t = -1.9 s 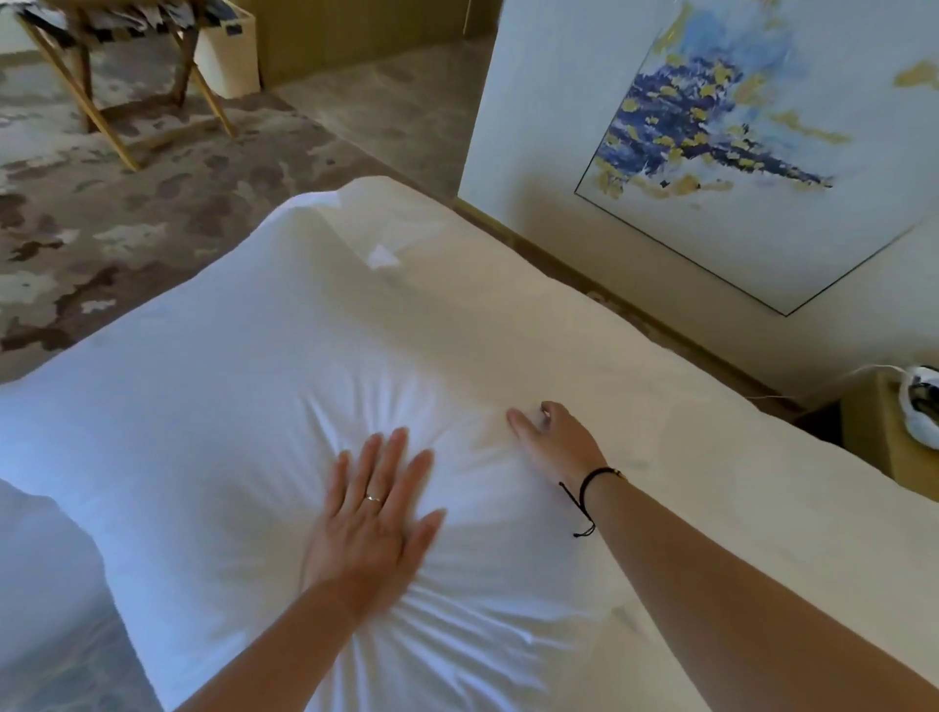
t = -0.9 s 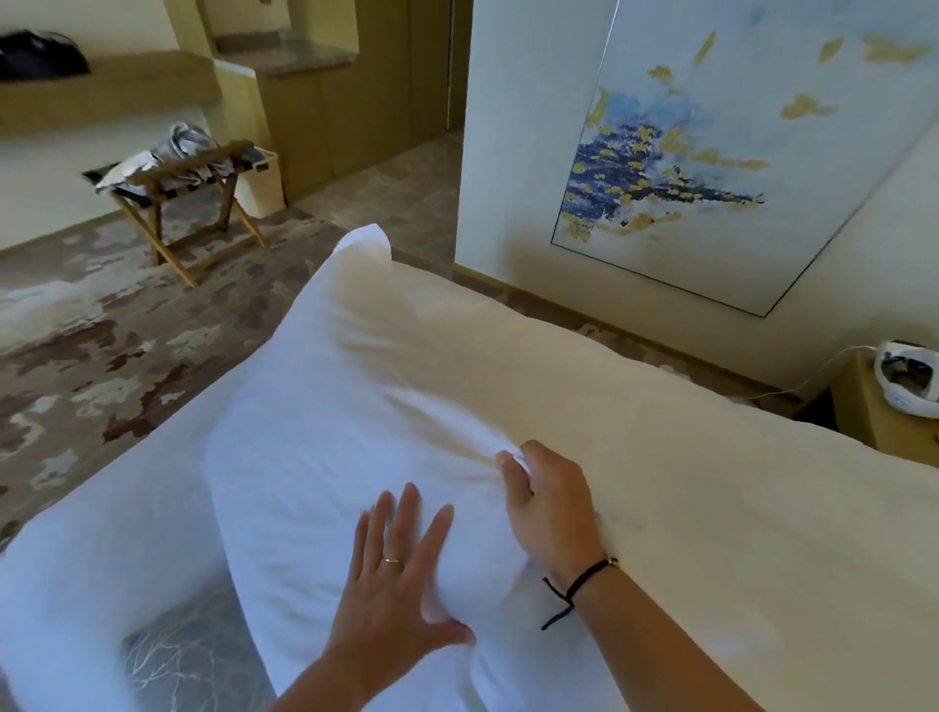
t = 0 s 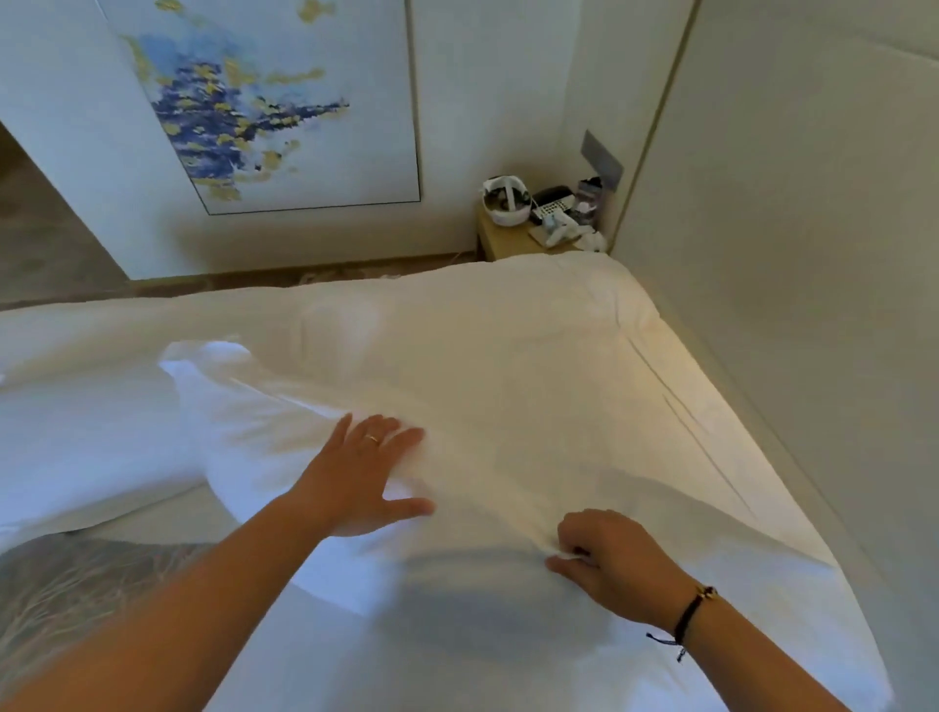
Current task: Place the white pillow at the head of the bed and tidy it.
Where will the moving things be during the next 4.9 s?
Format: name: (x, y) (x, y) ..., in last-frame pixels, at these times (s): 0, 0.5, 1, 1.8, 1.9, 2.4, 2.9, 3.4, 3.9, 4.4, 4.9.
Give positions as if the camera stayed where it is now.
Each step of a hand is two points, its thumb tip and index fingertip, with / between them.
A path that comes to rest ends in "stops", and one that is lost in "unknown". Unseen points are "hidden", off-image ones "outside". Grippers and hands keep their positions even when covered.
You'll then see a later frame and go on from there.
large white pillow: (484, 536) (444, 531) (453, 530) (697, 405) (716, 393) (734, 399) stops
left hand: (428, 505)/(418, 424) (391, 487)/(397, 453) (394, 459)/(393, 467) (778, 203)/(769, 182) (809, 282)/(791, 233) (782, 425)/(756, 388) (572, 432)/(569, 434) (249, 563)/(255, 559) (144, 556)/(121, 550) (179, 555)/(143, 554) (178, 548)/(139, 550)
right hand: (549, 557)/(586, 560) (485, 534)/(515, 478) (519, 499)/(523, 515) (889, 288)/(908, 310) (897, 332)/(904, 343) (863, 428)/(884, 413) (646, 429)/(636, 410) (347, 504)/(329, 484) (255, 499)/(237, 470) (265, 457)/(231, 445) (263, 440)/(250, 444)

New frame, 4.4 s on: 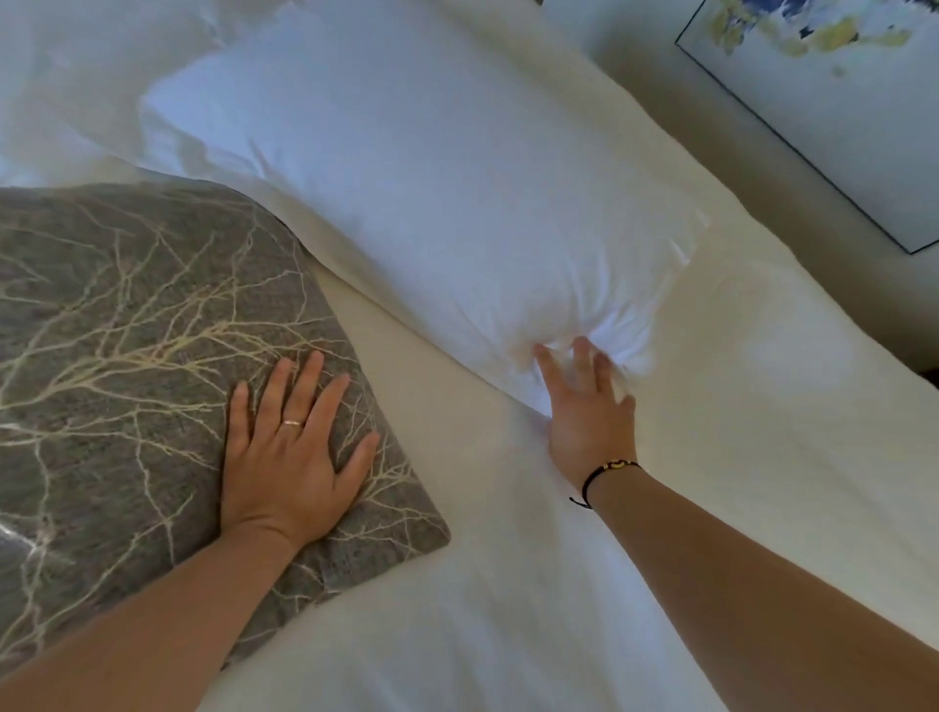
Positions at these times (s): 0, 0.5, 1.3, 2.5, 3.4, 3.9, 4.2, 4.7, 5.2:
smaller white pillow: (433, 191) (438, 191) outside outside outside outside outside outside outside
left hand: (365, 432)/(334, 373) (375, 427)/(337, 366) outside unknown
right hand: (562, 415)/(546, 349) (606, 409)/(575, 385) unknown

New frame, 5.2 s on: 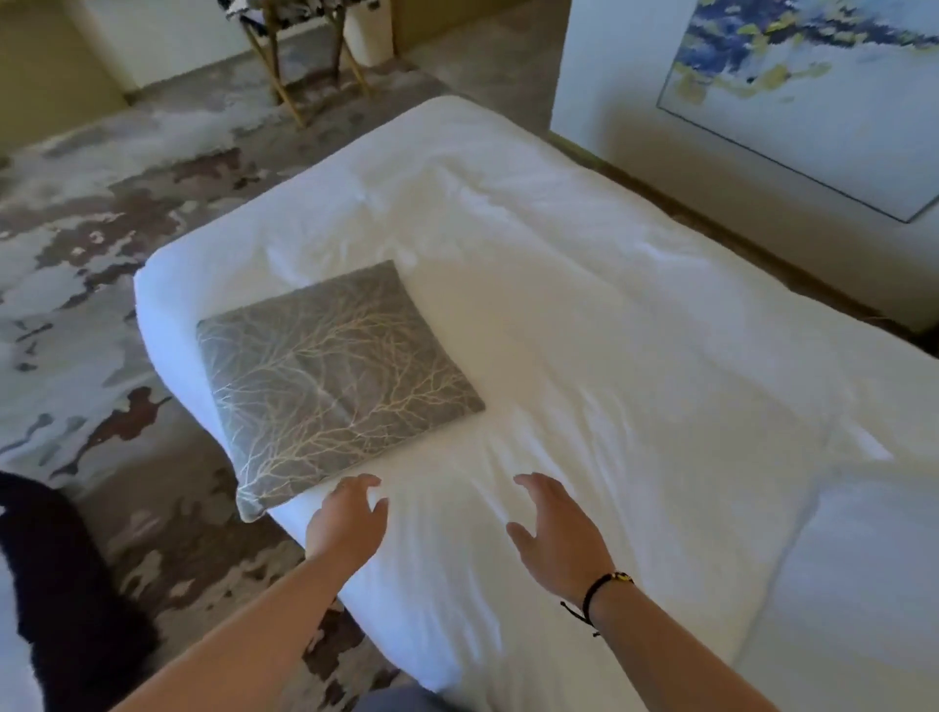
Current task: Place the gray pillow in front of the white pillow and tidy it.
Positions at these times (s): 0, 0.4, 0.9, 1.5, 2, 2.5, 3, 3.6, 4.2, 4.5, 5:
gray branch-patterned pillow: (330, 382) (330, 382) (327, 363) (576, 454) outside outside (927, 573) stops
left hand: (384, 495)/(378, 476) (299, 492)/(292, 433) (301, 448)/(308, 461) (675, 456)/(647, 471) outside outside outside outside outside outside outside
right hand: (512, 522)/(517, 475) (394, 477)/(393, 442) (433, 479)/(436, 442) (645, 544)/(666, 506) outside outside outside outside outside outside outside

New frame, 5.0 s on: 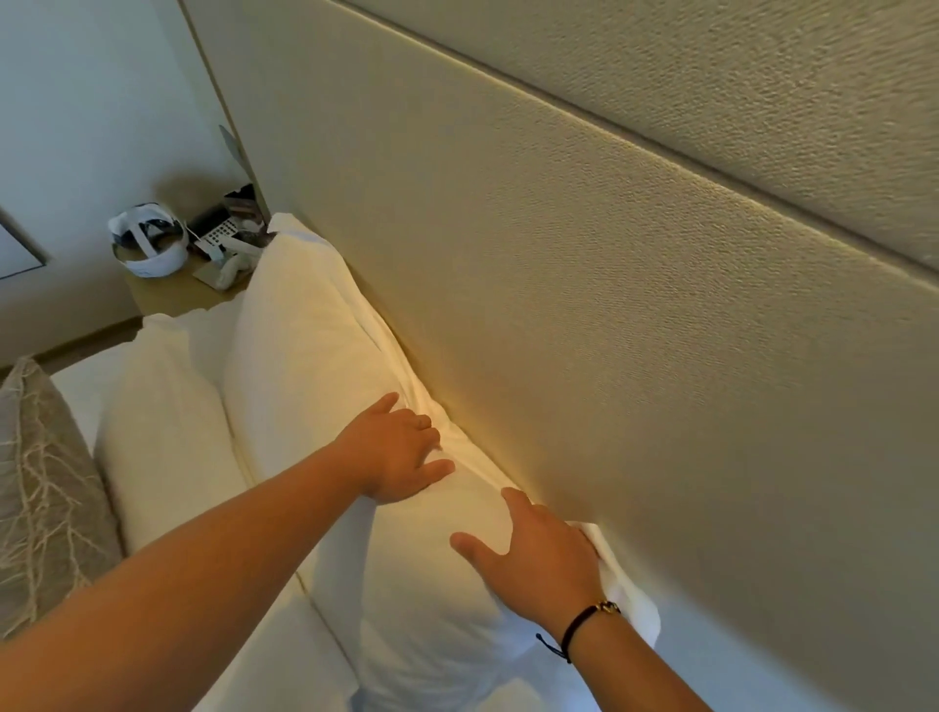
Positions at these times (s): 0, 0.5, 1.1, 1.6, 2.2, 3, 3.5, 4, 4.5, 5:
large white pillow: (396, 477) (384, 495) (380, 476) (365, 446) (341, 446) (337, 427) (328, 394) (306, 364) (310, 355) (298, 346)
left hand: (452, 460)/(435, 446) (442, 474)/(445, 439) (406, 412)/(422, 404) (364, 386)/(356, 398) (321, 363)/(334, 349) (342, 341)/(346, 315) (328, 317)/(331, 295) (296, 243)/(275, 211) (257, 200)/(263, 211) (247, 147)/(234, 140)
right hand: (453, 532)/(506, 488) (529, 621)/(602, 573) (401, 470)/(452, 435) (413, 461)/(433, 473) (399, 443)/(412, 462) (384, 362)/(374, 353) (369, 333)/(366, 332) (294, 316)/(314, 288) (304, 348)/(325, 298) (303, 345)/(325, 296)

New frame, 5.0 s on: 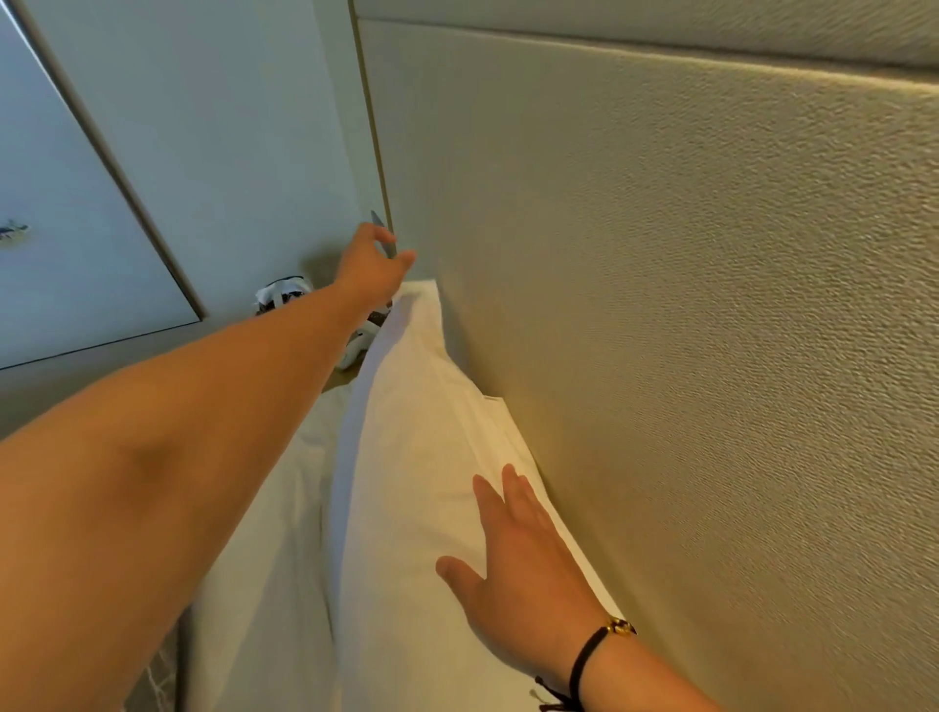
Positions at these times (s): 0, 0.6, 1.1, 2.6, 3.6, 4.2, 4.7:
large white pillow: (433, 543) (466, 647) outside outside stops
smaller white pillow: (264, 602) (264, 602) (264, 602) outside outside outside outside
left hand: (408, 249)/(395, 241) (486, 502)/(510, 484) (465, 440)/(451, 445) outside outside outside outside
right hand: (440, 547)/(478, 462) (527, 694)/(565, 591) outside outside unknown

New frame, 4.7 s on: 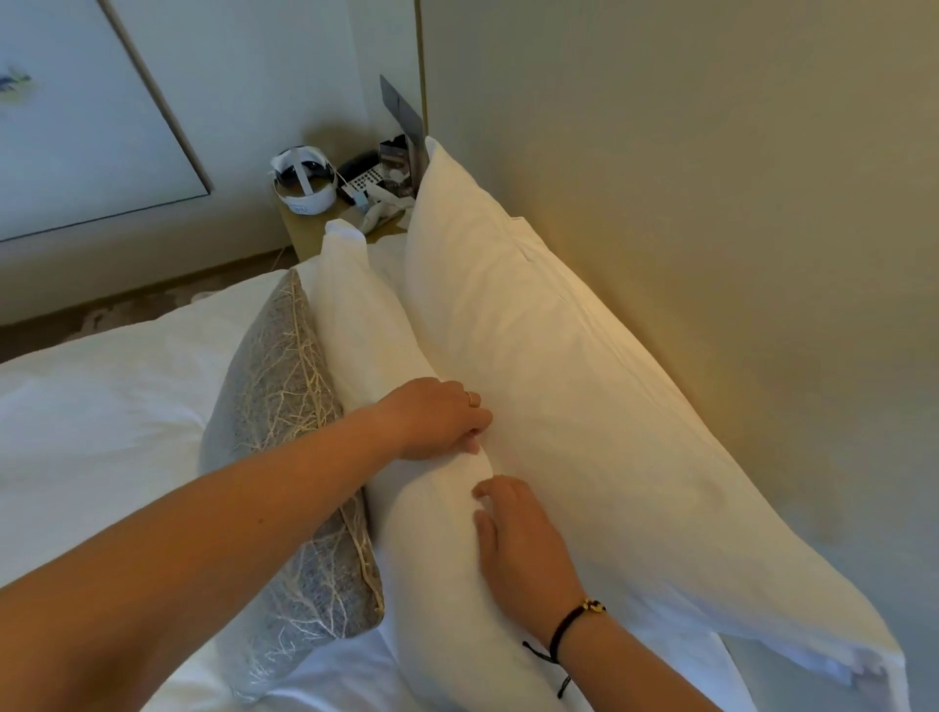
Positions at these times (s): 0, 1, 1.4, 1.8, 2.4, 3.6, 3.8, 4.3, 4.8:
smaller white pillow: (425, 492) (373, 392) (375, 393) (377, 396) (390, 415) (428, 518) (405, 475) stops
gray branch-patterned pillow: (286, 492) (286, 492) (286, 492) (286, 492) (286, 492) (286, 492) (286, 492) (304, 481) (328, 538)
left hand: (481, 440)/(467, 428) (343, 272)/(360, 241) (333, 229)/(337, 235) (373, 288)/(393, 300) (406, 280)/(407, 289) (479, 495)/(469, 452) (391, 458)/(381, 419) (236, 488)/(224, 476) (253, 519)/(227, 509)
right hand: (483, 509)/(473, 488) (418, 363)/(400, 350) (435, 357)/(412, 345) (431, 356)/(408, 342) (448, 361)/(435, 362) (472, 651)/(526, 667) (436, 612)/(471, 579) (275, 528)/(266, 459) (321, 578)/(303, 528)

